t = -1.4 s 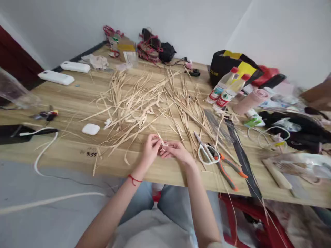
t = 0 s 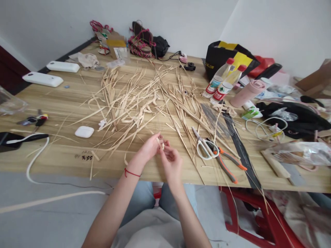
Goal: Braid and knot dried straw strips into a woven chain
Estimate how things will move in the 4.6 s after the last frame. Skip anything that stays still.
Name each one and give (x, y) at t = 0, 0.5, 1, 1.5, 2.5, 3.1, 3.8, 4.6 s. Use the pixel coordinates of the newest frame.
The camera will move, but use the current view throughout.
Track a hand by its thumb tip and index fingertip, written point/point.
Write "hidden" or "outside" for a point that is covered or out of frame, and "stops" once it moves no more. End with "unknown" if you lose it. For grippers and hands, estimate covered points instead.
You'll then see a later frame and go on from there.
left hand: (162, 134)/(164, 140) (165, 142)/(159, 133) (163, 143)/(160, 140) (162, 143)/(155, 138) (163, 144)/(157, 141) (163, 144)/(158, 141) stops
right hand: (162, 151)/(163, 148) (164, 148)/(167, 144) (166, 145)/(166, 143) (164, 146)/(168, 143) (162, 152)/(163, 145) (163, 150)/(164, 144) (165, 149)/(166, 144) (166, 147)/(167, 147)

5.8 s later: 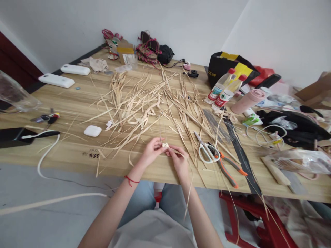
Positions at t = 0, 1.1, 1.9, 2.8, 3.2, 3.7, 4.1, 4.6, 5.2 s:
left hand: (167, 149)/(165, 140) (165, 141)/(166, 144) (166, 142)/(166, 144) (165, 139)/(166, 139) (164, 141)/(167, 141) (164, 141)/(166, 142) (164, 141)/(166, 142) (164, 147)/(166, 141) (163, 148)/(165, 140)
right hand: (170, 149)/(169, 147) (166, 152)/(168, 148) (167, 147)/(169, 145) (167, 147)/(168, 145) (168, 146)/(167, 144) (167, 148)/(165, 148) (166, 147)/(162, 146) (165, 147)/(162, 148) (166, 148)/(164, 151)

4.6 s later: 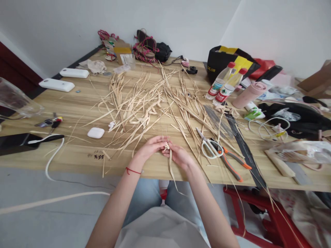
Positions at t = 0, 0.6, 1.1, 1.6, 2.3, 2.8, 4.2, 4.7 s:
right hand: (168, 145)/(165, 146) (169, 146)/(167, 148) (172, 146)/(174, 150) (173, 145)/(175, 149) (169, 148)/(170, 146) (168, 146)/(169, 147) (171, 146)/(168, 147) (172, 147)/(174, 149)

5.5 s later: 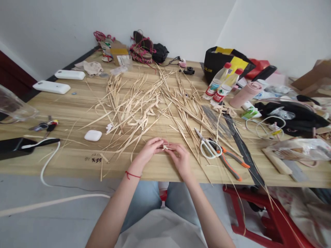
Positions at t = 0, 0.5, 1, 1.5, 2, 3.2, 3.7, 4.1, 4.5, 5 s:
left hand: (164, 142)/(166, 142) (165, 142)/(167, 142) (164, 142)/(166, 142) (166, 146)/(167, 142) (169, 149)/(167, 142) (162, 140)/(163, 143) stops
right hand: (169, 151)/(166, 147) (169, 148)/(170, 145) (171, 147)/(171, 146) (171, 149)/(172, 148) (170, 150)/(172, 148) (169, 153)/(169, 151) (163, 149)/(159, 153) (165, 148)/(162, 154) (173, 153)/(174, 156) (173, 152)/(173, 155)

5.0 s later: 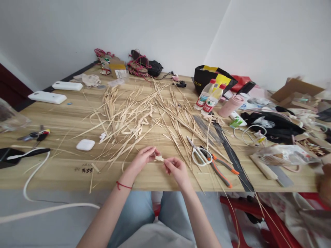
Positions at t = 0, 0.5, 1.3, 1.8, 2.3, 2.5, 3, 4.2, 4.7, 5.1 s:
small woven straw piece with trailing strip: (159, 158) (159, 159) (160, 162) (163, 161) (160, 165) (158, 163) (158, 163) (170, 160) (168, 157) (166, 154)
left hand: (156, 150)/(158, 153) (158, 151)/(158, 154) (159, 163)/(164, 161) (160, 161)/(162, 158) (156, 165)/(159, 162) (156, 163)/(158, 163) (155, 158)/(155, 156) (168, 164)/(172, 157) (168, 159)/(170, 156) (166, 158)/(167, 151)
right hand: (165, 160)/(165, 163) (163, 160)/(165, 164) (164, 163)/(165, 163) (162, 166)/(163, 160) (160, 170)/(160, 165) (163, 167)/(165, 167) (159, 168)/(161, 167) (174, 163)/(171, 156) (165, 180)/(161, 180) (166, 169)/(164, 171)

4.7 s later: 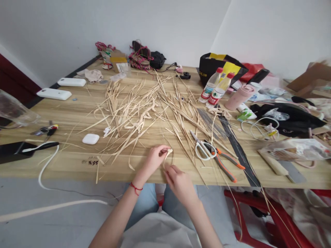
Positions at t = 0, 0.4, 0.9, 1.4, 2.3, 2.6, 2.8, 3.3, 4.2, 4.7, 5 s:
small woven straw piece with trailing strip: (170, 151) (168, 148) (164, 150) (164, 150) (164, 150) (164, 149) stops
left hand: (169, 153)/(172, 150) (168, 152)/(168, 145) (165, 152)/(159, 144) (163, 152)/(159, 148) (162, 153)/(158, 149) (163, 153)/(158, 149) (163, 153)/(158, 149) (161, 153)/(156, 151) (159, 154)/(162, 154) (157, 154)/(162, 153) (157, 153)/(162, 151)
right hand: (167, 173)/(163, 173) (167, 163)/(166, 164) (166, 152)/(165, 147) (166, 152)/(165, 149) (168, 145)/(167, 142) (167, 148)/(165, 145) (166, 148)/(164, 147) (166, 152)/(163, 151) stops

